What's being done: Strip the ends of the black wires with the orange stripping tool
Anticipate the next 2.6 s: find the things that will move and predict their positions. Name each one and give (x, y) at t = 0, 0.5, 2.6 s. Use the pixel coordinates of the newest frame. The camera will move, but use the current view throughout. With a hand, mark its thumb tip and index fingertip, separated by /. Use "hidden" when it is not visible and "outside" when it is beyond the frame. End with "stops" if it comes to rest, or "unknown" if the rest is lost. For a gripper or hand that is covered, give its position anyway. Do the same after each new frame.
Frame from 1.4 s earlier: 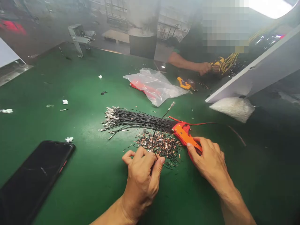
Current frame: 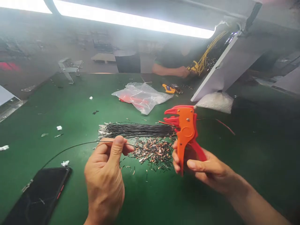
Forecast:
orange wire stripping tool: (187, 132) (192, 146) (186, 153)
single black wire with metal terminal: (77, 145) (67, 134) (165, 170)
left hand: (122, 135)/(124, 144) (125, 123)/(129, 130) (160, 179)/(162, 180)
right hand: (191, 161)/(177, 151) (208, 171)/(183, 167) (189, 207)/(167, 168)

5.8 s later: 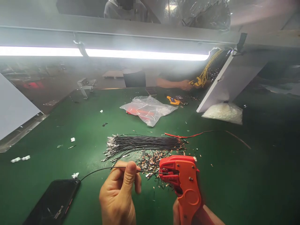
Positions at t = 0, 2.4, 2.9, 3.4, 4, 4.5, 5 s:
orange wire stripping tool: hidden (189, 195) hidden hidden (196, 157) (197, 160) (196, 167)
single black wire with metal terminal: (105, 168) (125, 174) (127, 170) (112, 177) (142, 206) (159, 215) (161, 215)
left hand: (131, 164)/(133, 173) (153, 167)/(153, 180) (145, 162)/(152, 172) (145, 165)/(147, 169) (169, 191)/(172, 185) (180, 203)/(179, 184) (174, 192)/(181, 191)

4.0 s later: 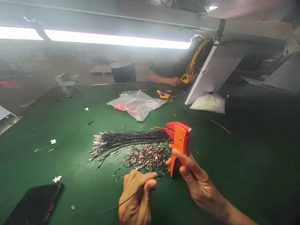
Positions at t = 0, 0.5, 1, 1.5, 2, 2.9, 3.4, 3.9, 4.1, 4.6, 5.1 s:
orange wire stripping tool: (180, 146) (181, 150) (181, 157) (182, 156) (183, 154) (179, 149) (181, 154) (180, 153) (184, 153) (179, 146) (173, 152)
single black wire with metal terminal: (126, 201) (142, 207) (146, 207) hidden hidden (152, 212) (155, 212) (164, 210) (166, 213) (159, 214) (153, 210)
left hand: (153, 183)/(156, 176) (163, 193)/(163, 174) (160, 182)/(166, 181) (164, 185)/(172, 188) (160, 184)/(170, 190) (156, 178)/(163, 176) (159, 182)/(164, 179) (157, 184)/(165, 196) (157, 186)/(165, 200) (157, 180)/(163, 191) (156, 178)/(162, 189)
right hand: (181, 170)/(174, 152) (174, 174)/(169, 175) (175, 182)/(171, 186) (178, 181)/(174, 186) (176, 178)/(173, 184) (173, 174)/(166, 174) (172, 179)/(165, 179) (169, 176)/(164, 178) (171, 171)/(166, 173) (168, 164)/(164, 164) (170, 173)/(160, 172)

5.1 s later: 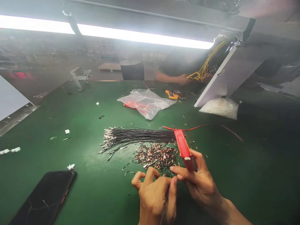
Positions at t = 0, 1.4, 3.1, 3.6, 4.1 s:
orange wire stripping tool: (184, 152) (194, 152) (189, 178) (184, 179) (183, 177)
single black wire with metal terminal: (165, 206) (154, 198) hidden hidden hidden
left hand: (167, 176)/(173, 187) (162, 173)/(167, 177) (153, 203)/(154, 192) unknown
right hand: (180, 173)/(170, 170) (199, 175)/(187, 154) outside/(169, 197) (198, 221)/(171, 218) (187, 201)/(173, 210)

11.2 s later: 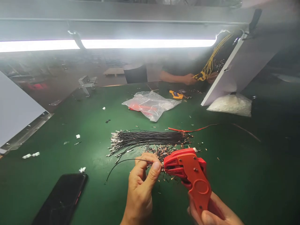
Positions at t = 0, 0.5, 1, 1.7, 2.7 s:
orange wire stripping tool: (198, 182) (201, 175) (204, 166) (209, 159) (207, 157)
single black wire with metal terminal: (132, 159) (126, 162) (137, 165) (153, 166) (150, 158)
left hand: (157, 163)/(159, 170) (155, 162)/(156, 170) (170, 173)/(169, 181) (182, 177)/(178, 183) (179, 182)/(191, 177)

